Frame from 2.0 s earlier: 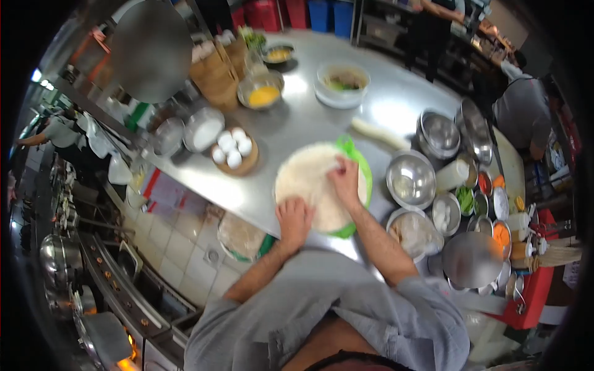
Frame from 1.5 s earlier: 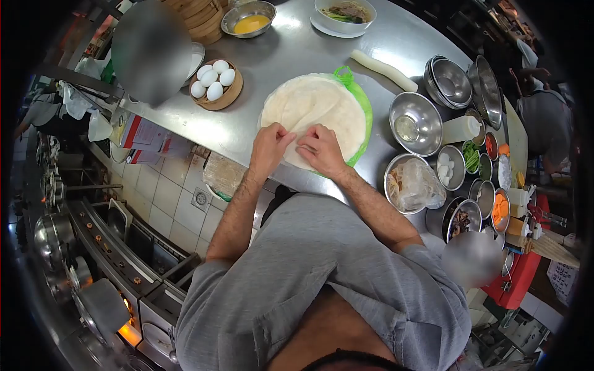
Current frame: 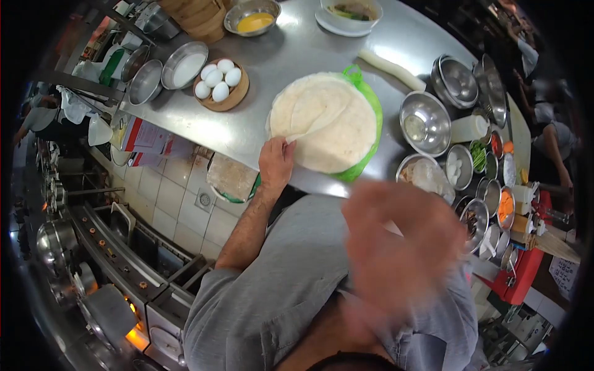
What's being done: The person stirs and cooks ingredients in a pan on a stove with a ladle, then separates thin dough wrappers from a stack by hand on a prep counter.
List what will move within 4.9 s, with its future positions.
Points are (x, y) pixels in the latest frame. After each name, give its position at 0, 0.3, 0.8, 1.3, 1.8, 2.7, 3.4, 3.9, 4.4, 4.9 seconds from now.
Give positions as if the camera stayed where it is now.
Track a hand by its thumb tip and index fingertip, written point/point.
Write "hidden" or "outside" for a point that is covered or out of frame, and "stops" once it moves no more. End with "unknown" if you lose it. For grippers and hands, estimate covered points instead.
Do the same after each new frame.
thin round dough wrapper: (323, 121) (325, 107) (319, 109) (316, 106) (314, 107) (321, 107) (305, 96) (325, 74) (359, 61) (419, 50)
stack of round dough wrappers: (323, 123) (323, 123) (323, 123) (323, 123) (323, 123) (323, 123) (323, 123) (323, 123) (323, 123) (334, 118)
left hand: (294, 144)/(284, 144) (290, 138)/(282, 139) (291, 142)/(285, 139) (284, 131)/(280, 124) (279, 128)/(279, 123) (286, 128)/(266, 107) (288, 111)/(267, 97) (297, 113)/(271, 94) (297, 113)/(274, 95) (341, 140)/(337, 120)
right hand: (356, 258)/(332, 260) (309, 145)/(304, 132) (306, 137)/(308, 125) (303, 133)/(304, 117) (309, 129)/(309, 122) (299, 120)/(291, 112) (308, 90)/(313, 87) (337, 56)/(342, 55) (377, 35)/(382, 34) (409, 22)/(415, 20)

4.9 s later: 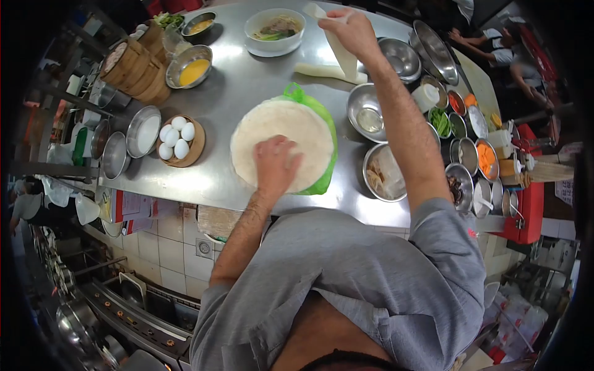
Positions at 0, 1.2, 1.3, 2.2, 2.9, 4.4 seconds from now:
thin round dough wrapper: (340, 48) (384, 85) (373, 95) (274, 156) (259, 138) hidden
stack of round dough wrappers: (282, 144) (266, 121) (244, 117) (202, 124) (193, 132) (281, 139)
left hand: (298, 159)/(288, 143) (245, 129)/(244, 126) (217, 123)/(218, 120) (181, 117)/(181, 113) (169, 129)/(170, 126) (298, 175)/(299, 171)
right hand: (321, 25)/(328, 20) (375, 48)/(386, 56) (355, 59)/(365, 69) (294, 136)/(297, 137) (286, 82)/(276, 91) (337, 119)/(308, 117)

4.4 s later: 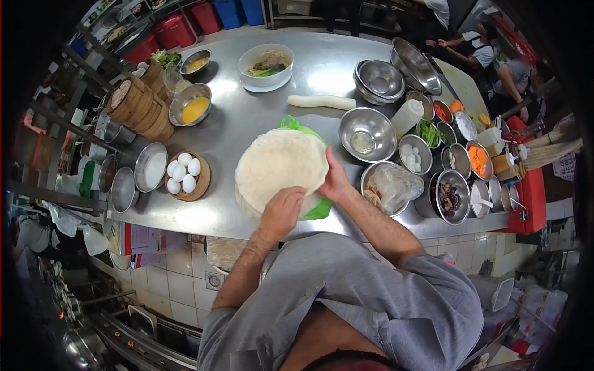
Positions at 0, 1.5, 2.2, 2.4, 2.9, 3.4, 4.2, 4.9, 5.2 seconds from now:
thin round dough wrapper: (282, 169) (298, 167) (299, 164) (300, 163) (294, 170) (296, 174) stops
left hand: (299, 201)/(300, 197) (302, 167)/(300, 168) (296, 171)/(292, 178) (304, 178)/(298, 183) (290, 180)/(289, 189) (298, 147)/(291, 149) (295, 142)/(289, 143) (288, 143)/(283, 147) (285, 146)/(281, 149)
right hand: (331, 145)/(304, 147) (319, 172)/(314, 153) (312, 179)/(309, 167) (311, 188)/(309, 168) (314, 184)/(312, 165) (310, 157)/(311, 145) (304, 142)/(301, 136) (299, 138)/(297, 134) (298, 137)/(298, 134)

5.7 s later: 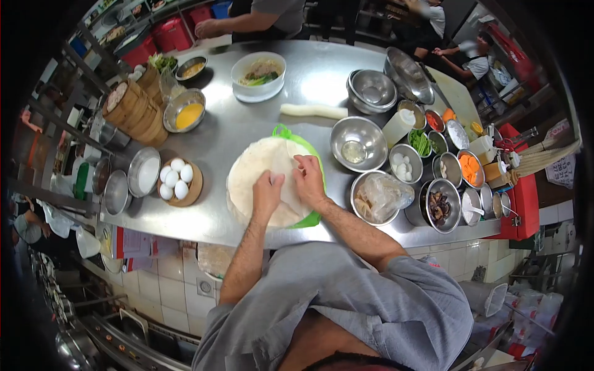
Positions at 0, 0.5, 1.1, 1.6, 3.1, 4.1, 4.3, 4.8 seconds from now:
thin round dough wrapper: (287, 181) (278, 177) (276, 177) (278, 175) (278, 179) (276, 181) (270, 183) (268, 183)
left hand: (282, 176)/(274, 182) (291, 202)/(284, 204) (280, 200)/(276, 206) (277, 202)/(272, 210) (274, 169)/(260, 155) (268, 148)/(260, 148) (249, 155)/(243, 157) (261, 148)/(247, 146)
right hand: (296, 172)/(295, 159) (295, 190)/(291, 179) (296, 207)/(292, 190) unknown

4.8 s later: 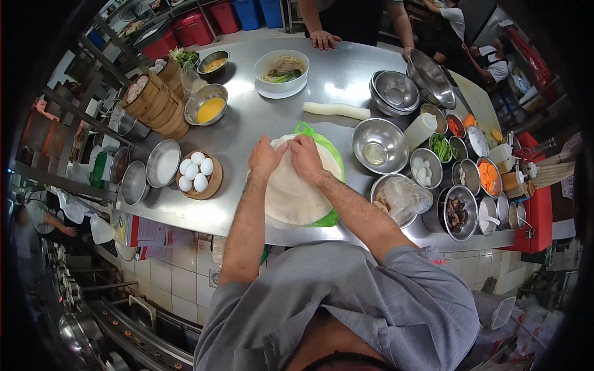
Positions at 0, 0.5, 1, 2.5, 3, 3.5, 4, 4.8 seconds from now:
thin round dough wrapper: (289, 181) (285, 178) (279, 179) (284, 183) (280, 186) (277, 185) (272, 188) (272, 193)
left hand: (283, 145)/(269, 143) (266, 144)/(262, 149) (249, 163)/(245, 167) (264, 150)/(259, 154) (263, 161)/(254, 167) (257, 170)/(250, 175) (251, 186)/(247, 190) (255, 189)/(254, 189)
right hand: (294, 148)/(288, 143) (295, 154)/(286, 144) (295, 154)/(286, 144) (277, 155)/(271, 149) (276, 156)/(272, 148) (275, 160)/(269, 153) (275, 160)/(269, 154) (274, 171)/(268, 164)

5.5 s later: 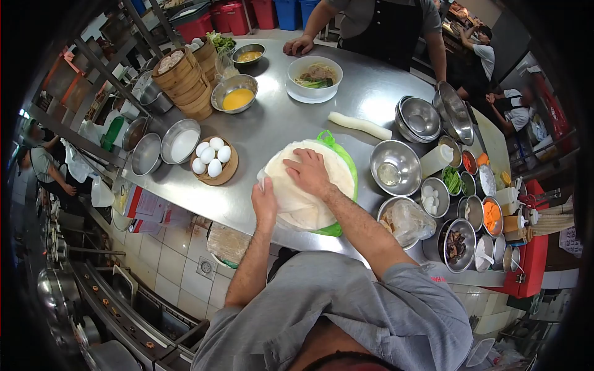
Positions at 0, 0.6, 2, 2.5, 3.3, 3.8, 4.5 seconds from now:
thin round dough wrapper: (287, 193) (281, 206) (279, 221) (281, 222) (275, 224) (242, 224) (362, 189)
left hand: (271, 181)/(268, 184) (272, 203)/(268, 202) (270, 223)/(268, 217) (273, 222)/(270, 219) (275, 223)/(273, 218) (248, 222)/(247, 216) (325, 213)/(317, 194)

